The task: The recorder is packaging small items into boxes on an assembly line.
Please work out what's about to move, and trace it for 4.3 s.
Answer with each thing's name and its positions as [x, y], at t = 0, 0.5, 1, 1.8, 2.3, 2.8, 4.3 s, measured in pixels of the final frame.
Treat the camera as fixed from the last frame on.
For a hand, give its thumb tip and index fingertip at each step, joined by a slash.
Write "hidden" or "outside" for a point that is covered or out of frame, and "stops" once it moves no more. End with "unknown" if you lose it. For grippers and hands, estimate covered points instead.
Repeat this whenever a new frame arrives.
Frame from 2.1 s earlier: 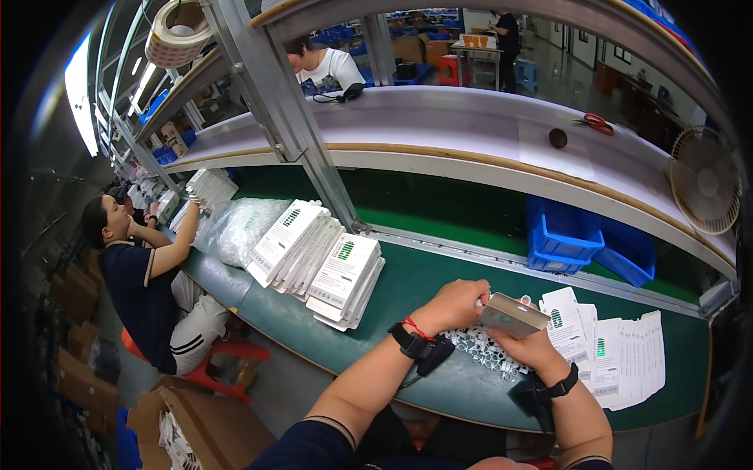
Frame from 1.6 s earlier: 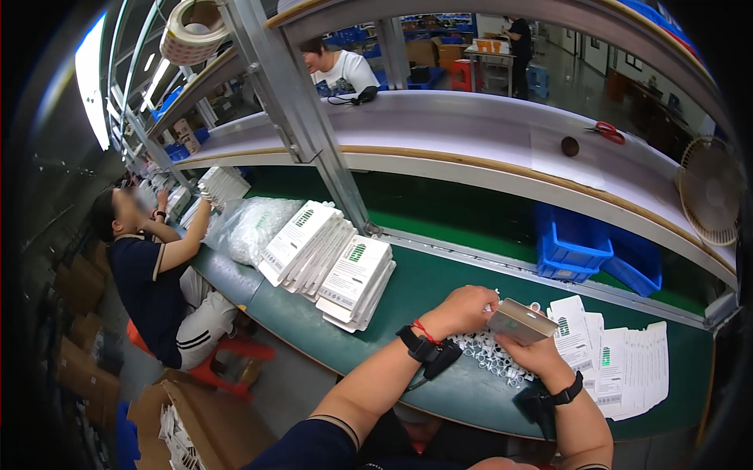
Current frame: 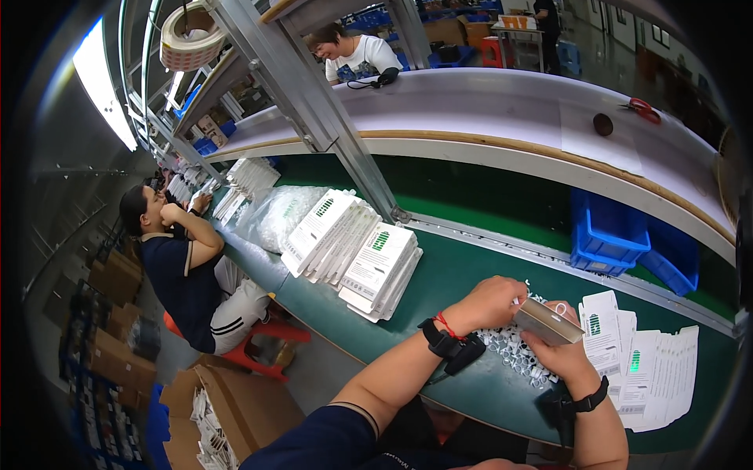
small white retail box with green logo: [547, 323] [548, 323] [563, 317] [561, 314] [565, 310] [567, 309] [597, 268]
left hand: [513, 310]/[517, 305] [516, 312]/[518, 305] [526, 309]/[528, 305] [526, 307]/[523, 303] [528, 303]/[529, 300] [533, 299]/[533, 294] [519, 300]/[522, 287]
right hand: [525, 337]/[531, 321] [526, 338]/[532, 324] [537, 338]/[544, 320] [532, 336]/[540, 316] [536, 332]/[541, 315] [541, 328]/[545, 310] [567, 298]/[574, 285]

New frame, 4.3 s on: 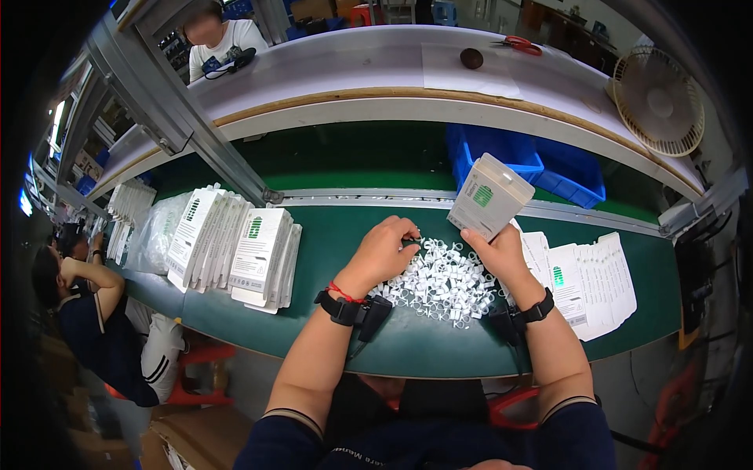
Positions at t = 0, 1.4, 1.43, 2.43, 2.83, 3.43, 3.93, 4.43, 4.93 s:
small white retail box with green logo: [489, 199] [456, 209] [456, 212] [452, 212] [444, 205] [450, 207] [477, 208] [474, 211] [468, 210]
left hand: [414, 249]/[414, 235] [420, 252]/[416, 245] [421, 253]/[417, 245] [416, 223]/[400, 244] outside outside/[541, 454] [175, 412]/outside outside unknown
right hand: [465, 234]/[469, 220] [451, 247]/[453, 235] [452, 248]/[454, 236] [450, 250]/[451, 241] [447, 242]/[447, 229] [450, 244]/[452, 236] [463, 245]/[465, 239] stops

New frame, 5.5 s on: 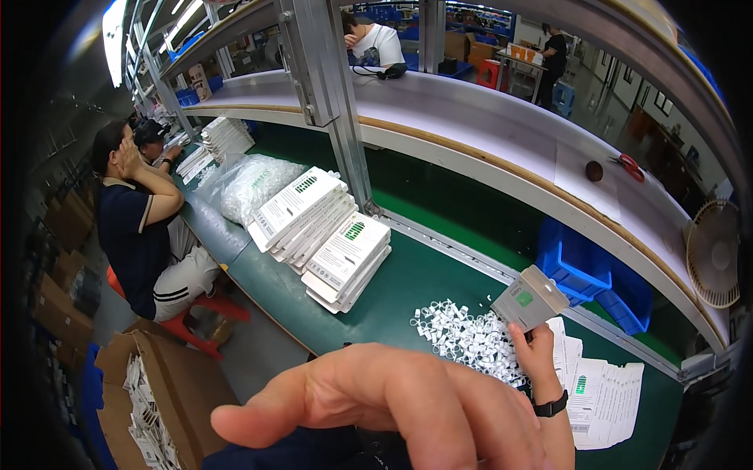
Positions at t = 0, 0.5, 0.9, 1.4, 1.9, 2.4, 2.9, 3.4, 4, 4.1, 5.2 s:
left hand: [284, 428]/outside [262, 389]/[482, 384] [324, 380]/[582, 332] [395, 260]/[574, 224] [489, 185]/[529, 191] [528, 245]/[530, 192] [545, 284]/[551, 205] [362, 414]/[525, 412] [199, 436]/outside [206, 432]/outside [415, 165]/[453, 160]

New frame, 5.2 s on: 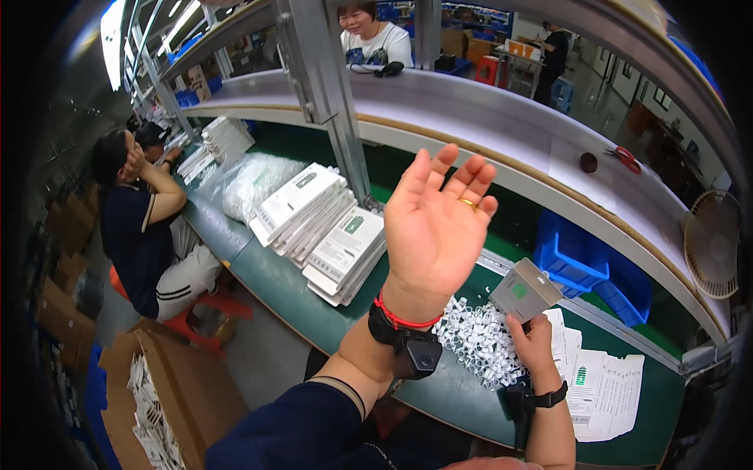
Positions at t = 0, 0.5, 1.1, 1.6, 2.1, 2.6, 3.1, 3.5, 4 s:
left hand: [414, 157]/[451, 151] [447, 159]/[464, 153] [481, 177]/[495, 190] [392, 162]/[436, 238] [566, 462]/[585, 458] outside/[596, 459] [476, 459]/[569, 368] outside outside

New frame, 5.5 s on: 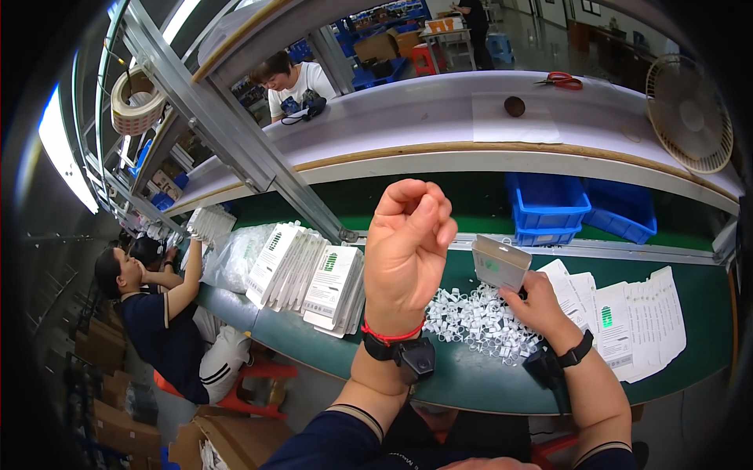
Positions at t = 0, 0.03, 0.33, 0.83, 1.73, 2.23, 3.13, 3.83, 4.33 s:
small white retail box with green logo: [501, 263] [501, 264] [499, 264] [509, 262] [532, 257] [534, 256] [526, 262] [522, 260] [532, 256]
left hand: [413, 201]/[417, 176] [409, 206]/[418, 184] [289, 392]/[344, 367] outside/[209, 447] [300, 377]/[333, 282] outside [383, 393]/[386, 386] outside [355, 363]/[509, 304]
right hand: [504, 294]/[505, 284] [504, 295]/[505, 284] [500, 295]/[502, 283] [506, 293]/[509, 287] [520, 292]/[522, 284] [519, 290]/[523, 285] [513, 295]/[516, 285] [513, 295]/[514, 286] [521, 287]/[524, 282]

